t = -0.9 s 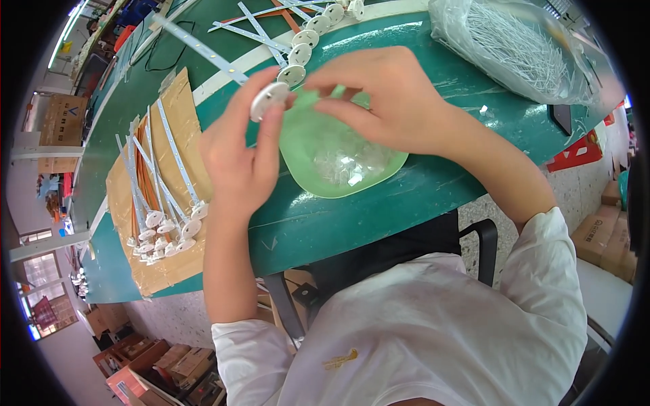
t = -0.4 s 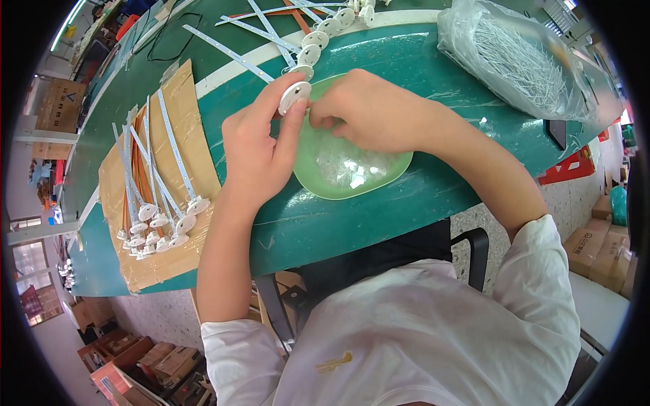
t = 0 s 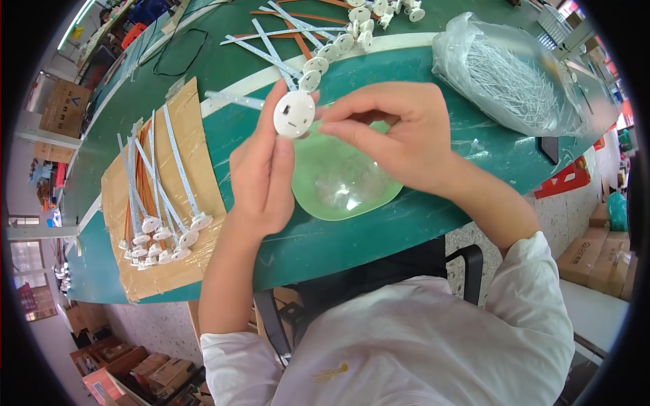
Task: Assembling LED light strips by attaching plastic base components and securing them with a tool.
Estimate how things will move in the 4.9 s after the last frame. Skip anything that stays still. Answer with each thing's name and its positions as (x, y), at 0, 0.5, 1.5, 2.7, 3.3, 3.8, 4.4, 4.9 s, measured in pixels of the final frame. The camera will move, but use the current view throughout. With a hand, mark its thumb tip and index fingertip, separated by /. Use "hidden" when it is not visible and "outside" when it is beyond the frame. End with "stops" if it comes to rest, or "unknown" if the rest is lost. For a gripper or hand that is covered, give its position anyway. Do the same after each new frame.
LED strip with round white base: (259, 105) (236, 116) (252, 116) (257, 60) (264, 39) (277, 48) (291, 41) (318, 45)
left hand: (289, 132)/(290, 83) (302, 143)/(299, 90) (313, 152)/(301, 107) (279, 116)/(281, 103) (333, 156)/(334, 118) (340, 171)/(341, 128) (325, 154)/(330, 114) (333, 165)/(333, 124)
right hand: (336, 126)/(328, 114) (335, 134)/(325, 128) (327, 146)/(324, 133) (309, 105)/(299, 88) (360, 147)/(360, 139) (362, 151)/(361, 145) (361, 137)/(356, 132) (366, 145)/(360, 145)

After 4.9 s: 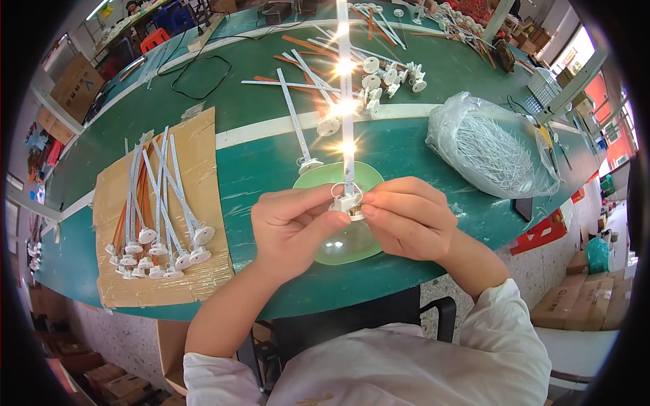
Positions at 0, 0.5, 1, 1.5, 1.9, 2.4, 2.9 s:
LED strip with round white base: (347, 117) (340, 113) (320, 135) (308, 149) (331, 136) (289, 125) (304, 124)
left hand: (344, 220)/(345, 185) (350, 220)/(354, 184) (339, 238)/(348, 170) (344, 258)/(359, 197) (336, 227)/(342, 161) (316, 180)/(322, 153) (318, 177)/(320, 158)
right hand: (370, 206)/(369, 207) (375, 211)/(375, 214) (371, 224)/(370, 227) (374, 226)/(375, 231) (366, 216)/(366, 213) (352, 183)/(351, 161) (345, 238)/(340, 233)

